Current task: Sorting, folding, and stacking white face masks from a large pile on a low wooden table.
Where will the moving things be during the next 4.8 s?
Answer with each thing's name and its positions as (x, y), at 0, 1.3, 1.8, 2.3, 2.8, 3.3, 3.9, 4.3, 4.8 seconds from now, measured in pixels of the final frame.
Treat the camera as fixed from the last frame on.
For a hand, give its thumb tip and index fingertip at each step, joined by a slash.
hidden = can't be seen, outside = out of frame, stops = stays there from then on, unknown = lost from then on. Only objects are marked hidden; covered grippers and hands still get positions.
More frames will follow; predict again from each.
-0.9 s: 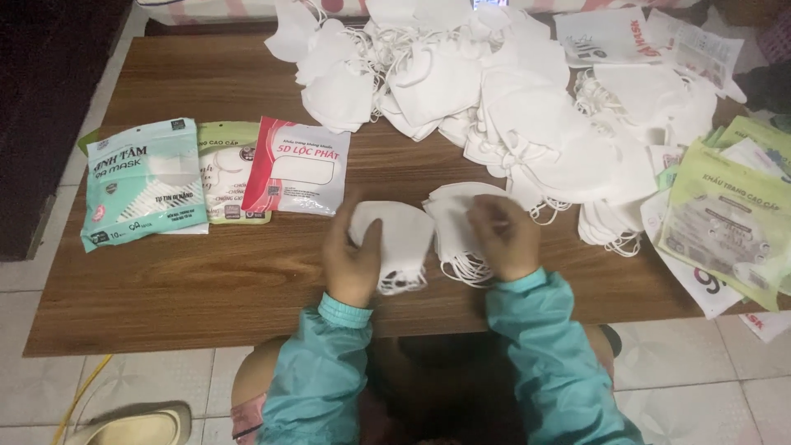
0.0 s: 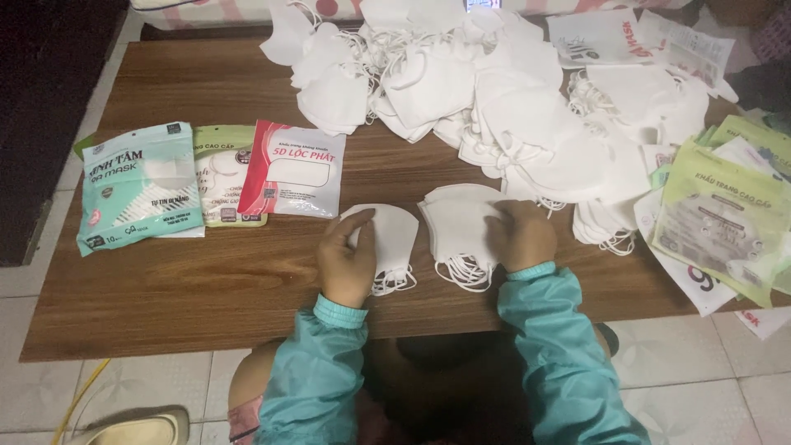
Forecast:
white folded face mask: (465, 219) (426, 246) (406, 251) (430, 247) (400, 240) stops
white folded face mask: hidden hidden hidden hidden (464, 215) (464, 215) (464, 215) (466, 216) (490, 203)
left hand: (366, 227)/(373, 212) (370, 217)/(382, 216) (356, 216)/(372, 220) (359, 214)/(374, 218) (371, 215)/(358, 188) (367, 219)/(375, 203) stops
right hand: (494, 222)/(496, 206) (456, 224)/(455, 215) (443, 247)/(449, 227) (472, 237)/(476, 223) (473, 224)/(486, 201) (469, 232)/(478, 214) (467, 229)/(497, 184) (474, 219)/(500, 172) (517, 197)/(519, 176)

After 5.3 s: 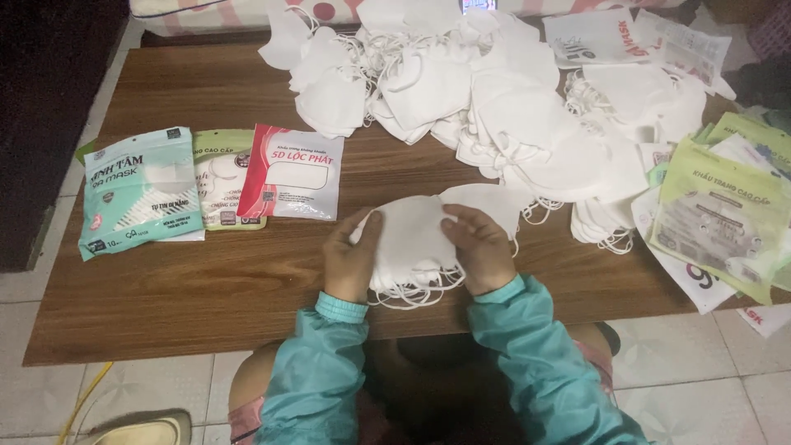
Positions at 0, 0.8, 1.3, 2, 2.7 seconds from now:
stack of white face masks: (392, 253) (395, 249) (394, 249) (387, 245) (406, 242)
stack of white face masks: (473, 213) (473, 213) (473, 213) (465, 226) (549, 193)
white folded face mask: (413, 234) (406, 240) (398, 241) hidden hidden
white folded face mask: (480, 208) (474, 215) (480, 198) (392, 224) (414, 228)
left hand: (381, 217)/(374, 212) (376, 223)/(381, 209) (373, 220)/(380, 209) (350, 212)/(355, 202) (377, 217)/(378, 209)
right hand: (446, 226)/(448, 209) (490, 217)/(527, 176) (510, 193)/(514, 189) (458, 229)/(491, 198) (543, 204)/(591, 171)

